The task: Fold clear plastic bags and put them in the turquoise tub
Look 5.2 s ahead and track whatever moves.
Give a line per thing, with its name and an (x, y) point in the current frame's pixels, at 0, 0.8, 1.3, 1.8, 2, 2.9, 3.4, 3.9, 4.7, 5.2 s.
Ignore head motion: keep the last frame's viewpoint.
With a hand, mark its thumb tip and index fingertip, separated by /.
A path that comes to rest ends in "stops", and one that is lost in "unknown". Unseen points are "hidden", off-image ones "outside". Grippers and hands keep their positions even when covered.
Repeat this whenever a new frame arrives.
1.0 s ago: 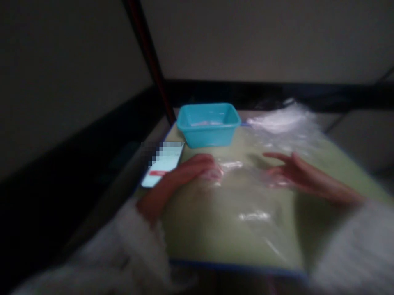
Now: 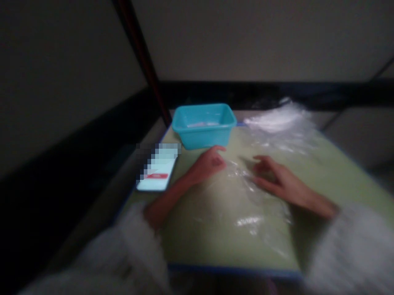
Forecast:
left hand: (224, 166)/(226, 152) (228, 179)/(238, 166) (235, 190)/(240, 175) (236, 194)/(240, 177) (235, 194)/(240, 177) (234, 191)/(238, 174) (235, 192)/(240, 175) (221, 173)/(224, 158) (223, 174)/(227, 160) (218, 171)/(229, 159)
right hand: (255, 179)/(253, 161) (263, 186)/(249, 170) (275, 170)/(274, 165) (280, 208)/(278, 198) (291, 219)/(286, 204) (256, 173)/(251, 160) (251, 173)/(244, 157) (252, 169)/(247, 157) (251, 173)/(246, 160) (258, 177)/(250, 175)

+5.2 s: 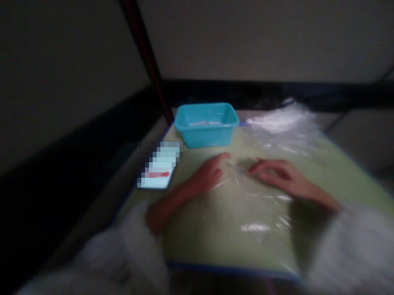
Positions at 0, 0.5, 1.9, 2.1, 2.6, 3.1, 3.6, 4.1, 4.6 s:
clear plastic bag: (246, 203) (246, 204) (248, 203) (248, 203) (247, 203) (248, 206) (254, 199) stops
left hand: (220, 171)/(230, 158) (222, 172)/(233, 164) (242, 200)/(244, 175) (242, 201)/(243, 178) (229, 190)/(226, 161) (241, 196)/(248, 171) (254, 215)/(257, 179) (253, 213)/(259, 184) (253, 219)/(265, 191)
right hand: (259, 177)/(251, 176) (252, 193)/(243, 189) (256, 192)/(246, 185) (261, 207)/(253, 205) (292, 250)/(299, 265) unknown

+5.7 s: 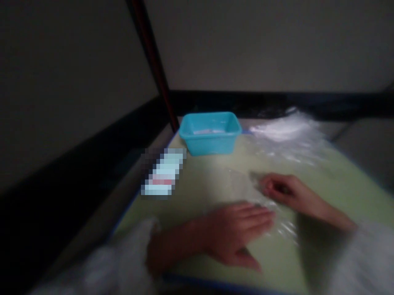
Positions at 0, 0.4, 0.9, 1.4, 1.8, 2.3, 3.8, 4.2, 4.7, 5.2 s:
clear plastic bag: (252, 205) (253, 204) (252, 203) (252, 203) (249, 206) (243, 215) (239, 221) (240, 217) stops
left hand: (266, 276)/(276, 226) (267, 279)/(273, 226) (261, 240)/(264, 212) (255, 231)/(258, 220) (259, 242)/(263, 229) (266, 268)/(275, 249) (236, 197)/(244, 186) (250, 256)/(271, 250) (256, 259)/(273, 250) (258, 262)/(273, 252)
right hand: (263, 191)/(263, 191) (263, 190)/(265, 193) (274, 180)/(271, 183) (269, 183)/(261, 180) (266, 183)/(257, 181) (253, 193)/(241, 179) (281, 173)/(268, 163) (275, 178)/(263, 169) (276, 182)/(259, 174) (278, 180)/(262, 169)

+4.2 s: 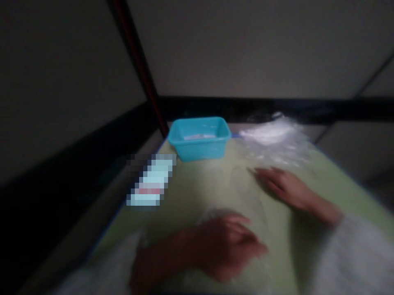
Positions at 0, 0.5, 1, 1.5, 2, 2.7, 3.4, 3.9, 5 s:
left hand: (244, 263)/(264, 254) (250, 267)/(266, 255) (252, 269)/(266, 256) outside/(275, 248) outside/(275, 247) outside/(276, 258) (222, 202)/(224, 177) (222, 199)/(224, 177) (227, 205)/(231, 207)
right hand: (266, 180)/(254, 172) (266, 185)/(250, 177) (269, 182)/(253, 172) (245, 190)/(233, 174) (242, 194)/(230, 175) (234, 219)/(216, 206) (248, 192)/(239, 170) (247, 195)/(238, 173) (265, 288)/(262, 294)

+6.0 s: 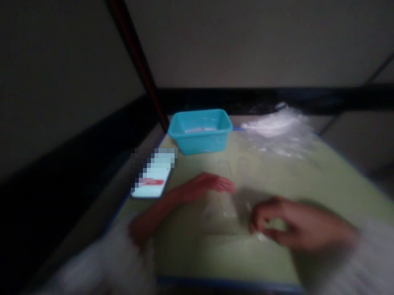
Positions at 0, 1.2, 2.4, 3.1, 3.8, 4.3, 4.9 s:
clear plastic bag: (234, 201) (241, 177) (232, 179) (234, 178) (238, 180) (236, 180) (239, 181)
left hand: (224, 181)/(234, 189) (222, 175)/(216, 162) (231, 195)/(229, 170) (230, 179)/(231, 164) (232, 191)/(231, 168) (238, 188)/(237, 169) (237, 191)/(232, 167)
right hand: (266, 234)/(261, 240) (259, 172)/(263, 157) (239, 192)/(235, 168) (239, 183)/(237, 164) (244, 187)/(246, 164) (238, 186)/(240, 166) (245, 186)/(249, 164)

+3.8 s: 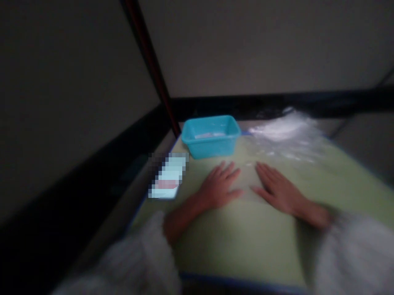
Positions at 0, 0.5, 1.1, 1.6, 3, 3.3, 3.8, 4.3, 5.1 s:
left hand: (240, 194)/(238, 171) (246, 191)/(245, 172) (245, 195)/(240, 170) (243, 193)/(236, 169) (244, 190)/(243, 172) (247, 193)/(244, 173) (247, 194)/(244, 173) (228, 200)/(232, 194) (229, 202)/(230, 196)

